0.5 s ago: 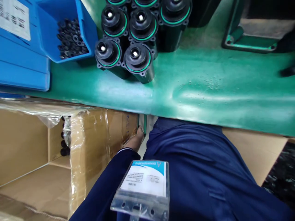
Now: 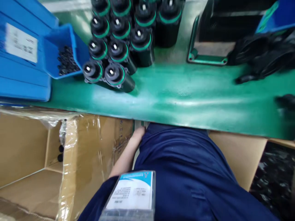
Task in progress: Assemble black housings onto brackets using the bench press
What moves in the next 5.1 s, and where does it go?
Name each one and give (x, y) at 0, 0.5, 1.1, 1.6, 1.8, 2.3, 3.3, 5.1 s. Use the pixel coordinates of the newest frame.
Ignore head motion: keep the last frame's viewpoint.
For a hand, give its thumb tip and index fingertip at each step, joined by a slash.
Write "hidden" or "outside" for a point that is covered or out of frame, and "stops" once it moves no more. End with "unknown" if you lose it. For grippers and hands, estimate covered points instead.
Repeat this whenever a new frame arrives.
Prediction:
black cylindrical housing with green ring: (118, 77) (119, 79) (216, 97) (210, 97) (199, 100) (200, 98) (204, 100) outside
black cover with spout: hidden (252, 116) (255, 111) (266, 82) (233, 84) (225, 89) (228, 89) outside
left hand: (150, 134)/(148, 134) (130, 88)/(114, 55) (224, 113)/(226, 69) (222, 112)/(212, 78) (220, 110)/(212, 81) (221, 107)/(216, 78) (218, 109)/(223, 74) unknown

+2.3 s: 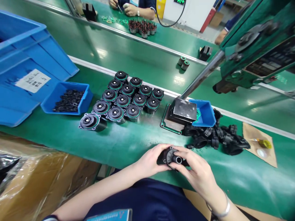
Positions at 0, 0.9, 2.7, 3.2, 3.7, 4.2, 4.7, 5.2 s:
black cylindrical housing with green ring: (162, 158) (163, 161) (189, 107) (188, 107) (187, 104) (186, 107) (187, 105) (204, 168)
black cover with spout: (174, 158) (175, 159) (200, 101) (199, 101) (202, 100) (201, 103) (202, 101) (220, 152)
left hand: (173, 169)/(172, 147) (172, 169)/(174, 148) (202, 115)/(199, 94) (202, 115)/(198, 94) (202, 117)/(197, 95) (202, 117)/(198, 95) (200, 121)/(197, 98) (225, 164)/(211, 153)

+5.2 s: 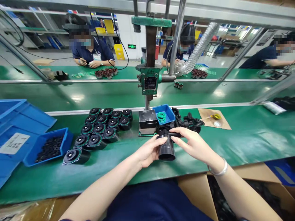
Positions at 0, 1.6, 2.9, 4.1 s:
black cylindrical housing with green ring: (75, 157) (71, 156) (151, 151) (145, 153)
black cover with spout: hidden hidden (166, 148) (149, 147)
left hand: (167, 138)/(167, 137) (91, 148)/(53, 145) (153, 157)/(146, 142) (152, 156)/(147, 141)
right hand: (173, 137)/(169, 132) (198, 131)/(197, 124) (165, 148)/(165, 144) (146, 149)/(148, 143)

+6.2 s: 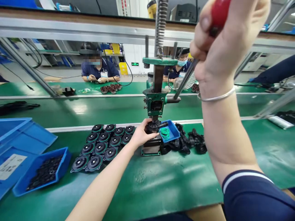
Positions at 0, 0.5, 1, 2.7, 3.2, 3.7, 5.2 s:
press lever with red knob: (188, 74) (182, 82) (176, 52) (176, 52) (176, 52) (176, 52) hidden
black cylindrical housing with green ring: (111, 154) (111, 154) (111, 154) (111, 154) (111, 154) (111, 154) (150, 172)
black cover with spout: hidden hidden hidden (204, 144) (200, 160) (194, 180) (159, 168)
left hand: (159, 133)/(154, 121) (160, 133)/(153, 121) (160, 139)/(151, 126) (158, 118)/(151, 114) (79, 154)/(71, 146) (115, 160)/(116, 144) (161, 181)/(156, 160)

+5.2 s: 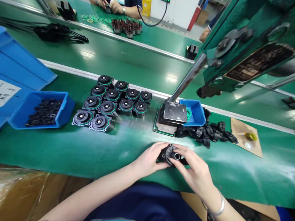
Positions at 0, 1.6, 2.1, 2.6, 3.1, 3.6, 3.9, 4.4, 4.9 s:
black cylindrical housing with green ring: (162, 156) (185, 111) (186, 112) (187, 112) (193, 122) (175, 167) (175, 166) (184, 164) (235, 173)
black cover with spout: (173, 155) (190, 103) (188, 104) (188, 105) (192, 112) (180, 162) (181, 162) (189, 158) (240, 171)
left hand: (169, 166)/(171, 145) (190, 117)/(189, 97) (190, 118)/(188, 97) (190, 118)/(187, 98) (191, 131)/(189, 109) (175, 175)/(183, 158) (174, 173)/(183, 158) (183, 166)/(188, 152) (209, 176)/(219, 158)

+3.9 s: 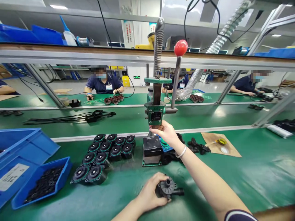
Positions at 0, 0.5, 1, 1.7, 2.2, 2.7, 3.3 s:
black cylindrical housing with green ring: (161, 190) (169, 186) (213, 179) hidden hidden hidden hidden
black cover with spout: (169, 187) (175, 180) (218, 175) hidden hidden hidden hidden
black cylindrical housing with green ring: (96, 174) (96, 174) (96, 174) (96, 174) (95, 176) (129, 186) (156, 180)
black cover with spout: hidden hidden hidden (201, 149) (195, 164) (187, 184) (162, 171)
left hand: (168, 204)/(169, 181) (175, 192)/(172, 174) (202, 194)/(197, 170) (188, 207)/(190, 184) (102, 179)/(95, 163) (134, 191)/(133, 172) (158, 190)/(153, 169)
right hand: (152, 132)/(153, 127) (170, 149)/(171, 138) (214, 181)/(212, 171) (207, 155)/(201, 153) unknown

